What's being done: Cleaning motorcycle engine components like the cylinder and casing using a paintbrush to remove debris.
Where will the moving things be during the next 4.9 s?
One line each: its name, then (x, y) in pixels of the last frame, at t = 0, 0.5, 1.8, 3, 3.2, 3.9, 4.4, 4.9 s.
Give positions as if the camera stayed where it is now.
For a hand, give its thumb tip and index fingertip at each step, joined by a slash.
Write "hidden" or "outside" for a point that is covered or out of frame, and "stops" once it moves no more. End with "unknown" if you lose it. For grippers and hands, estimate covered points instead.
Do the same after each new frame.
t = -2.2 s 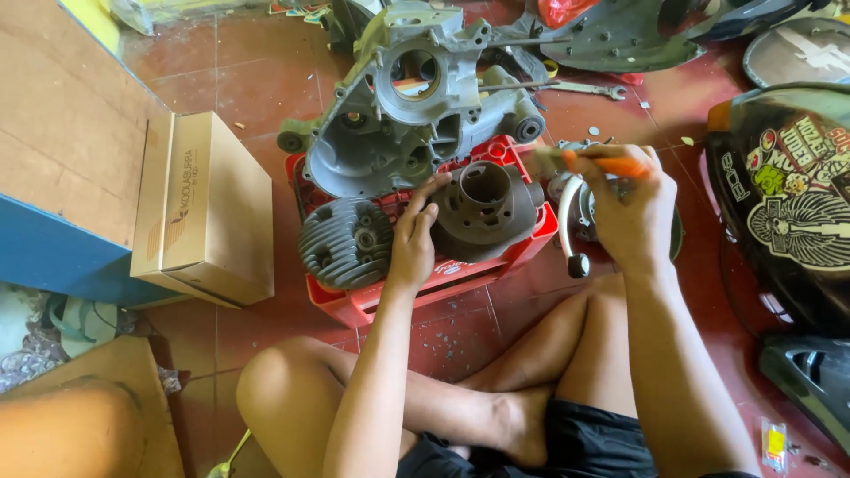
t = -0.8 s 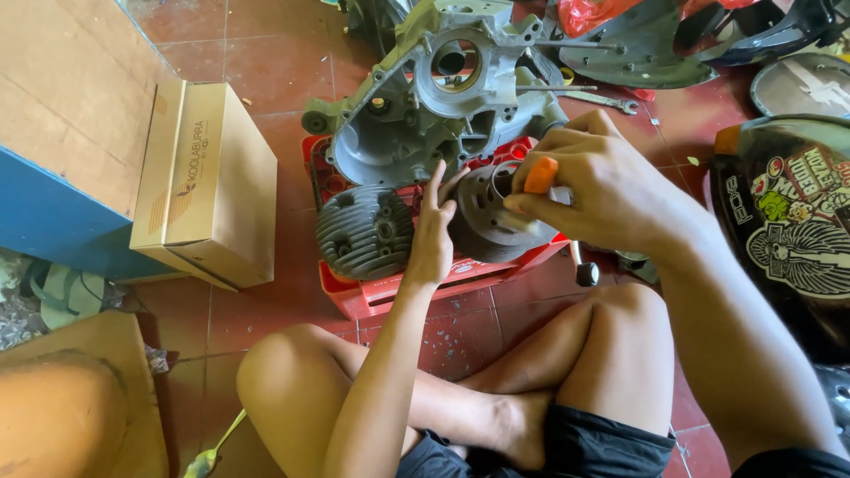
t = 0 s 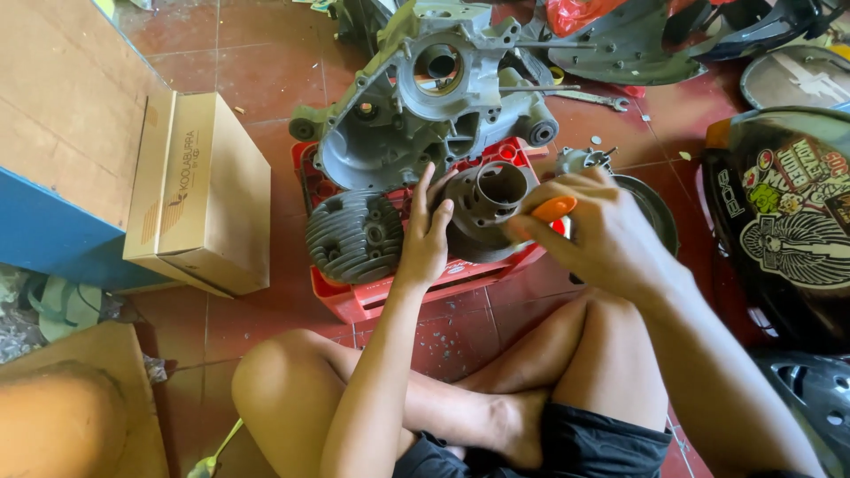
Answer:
orange-handled paintbrush: (542, 215) (539, 221) (455, 166) (628, 201) (595, 250) (627, 221) (523, 164) (535, 128)
right hand: (520, 227)/(528, 217) (517, 236)/(532, 222) (432, 171)/(452, 167) (616, 211)/(632, 195) (587, 257)/(589, 246) (626, 224)/(631, 215) (511, 180)/(510, 161) (503, 135)/(520, 135)

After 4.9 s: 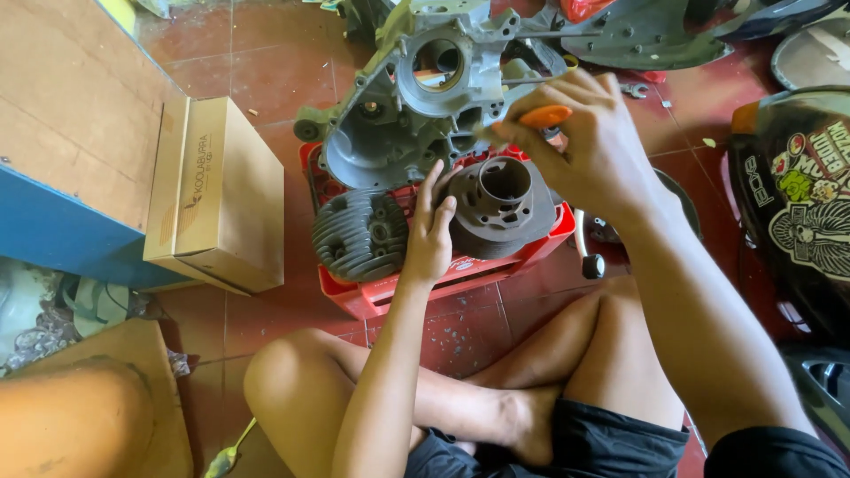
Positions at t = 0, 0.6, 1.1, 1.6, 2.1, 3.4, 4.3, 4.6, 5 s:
orange-handled paintbrush: (529, 123) (536, 169) (523, 176) (602, 151) (499, 159) (541, 164) (521, 163) (507, 169) (556, 137)
left hand: (451, 201)/(443, 162) (454, 199)/(444, 158) (454, 202)/(445, 161) (456, 201)/(465, 169) (499, 215)/(481, 165) stops
right hand: (496, 132)/(514, 131) (524, 183)/(518, 171) (512, 194)/(513, 183) (591, 153)/(599, 138) (494, 177)/(508, 169) (527, 159)/(535, 150) (513, 164)/(521, 154) (498, 186)/(506, 171) (581, 116)/(581, 94)

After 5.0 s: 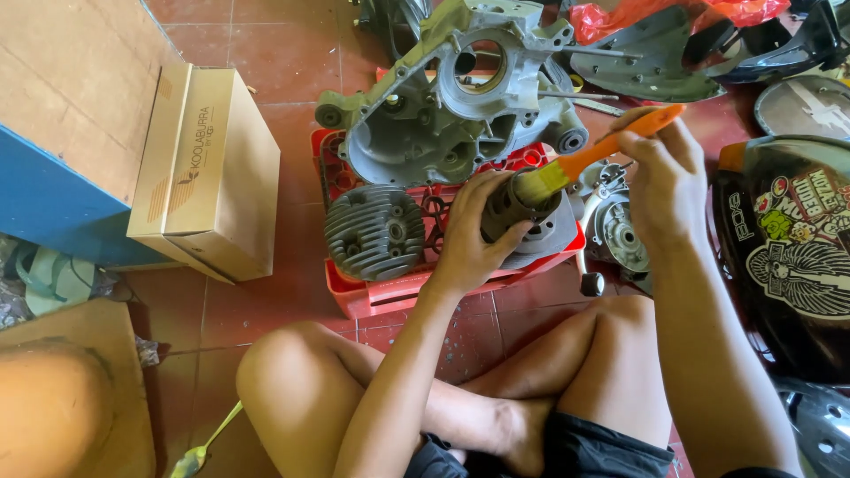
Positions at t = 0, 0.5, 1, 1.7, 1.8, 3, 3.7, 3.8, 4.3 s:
orange-handled paintbrush: (592, 154) (531, 175) (554, 158) (683, 135) (690, 160) (573, 285) (609, 282) (598, 279) (534, 300)
left hand: (534, 227)/(511, 174) (533, 228)/(511, 176) (533, 228)/(511, 177) (527, 226)/(510, 174) (526, 224)/(512, 173) (497, 216)/(507, 180) (497, 208)/(506, 178) (498, 209)/(508, 179) (485, 203)/(499, 178)
right hand: (622, 137)/(624, 115) (526, 191)/(534, 180) (555, 156)/(558, 132) (733, 125)/(760, 116) (729, 166)/(759, 159) (589, 309)/(579, 303) (632, 283)/(631, 285) (617, 281)/(618, 282) (540, 321)/(543, 310)

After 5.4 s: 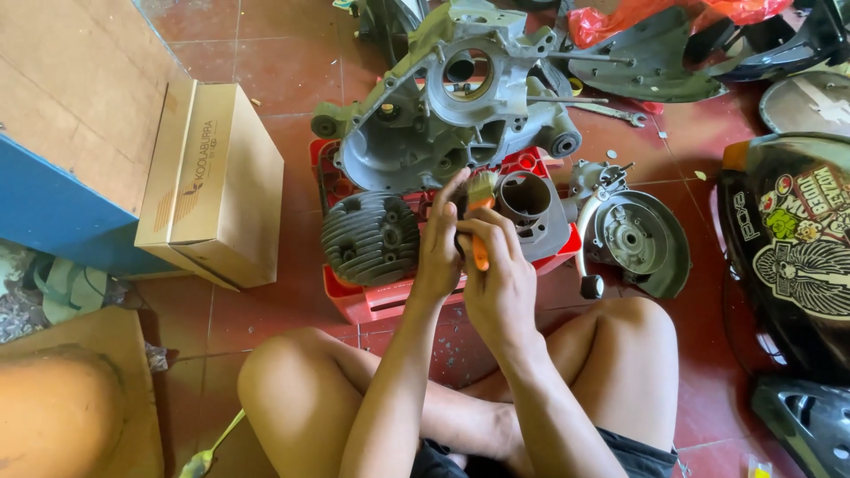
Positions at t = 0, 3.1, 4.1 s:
orange-handled paintbrush: (479, 218) (491, 259) (549, 303)
left hand: (449, 206)/(464, 170) (511, 248)/(511, 236) (542, 286)/(554, 264)
right hand: (463, 235)/(460, 224) (689, 455)/(698, 458) (515, 353)/(567, 287)

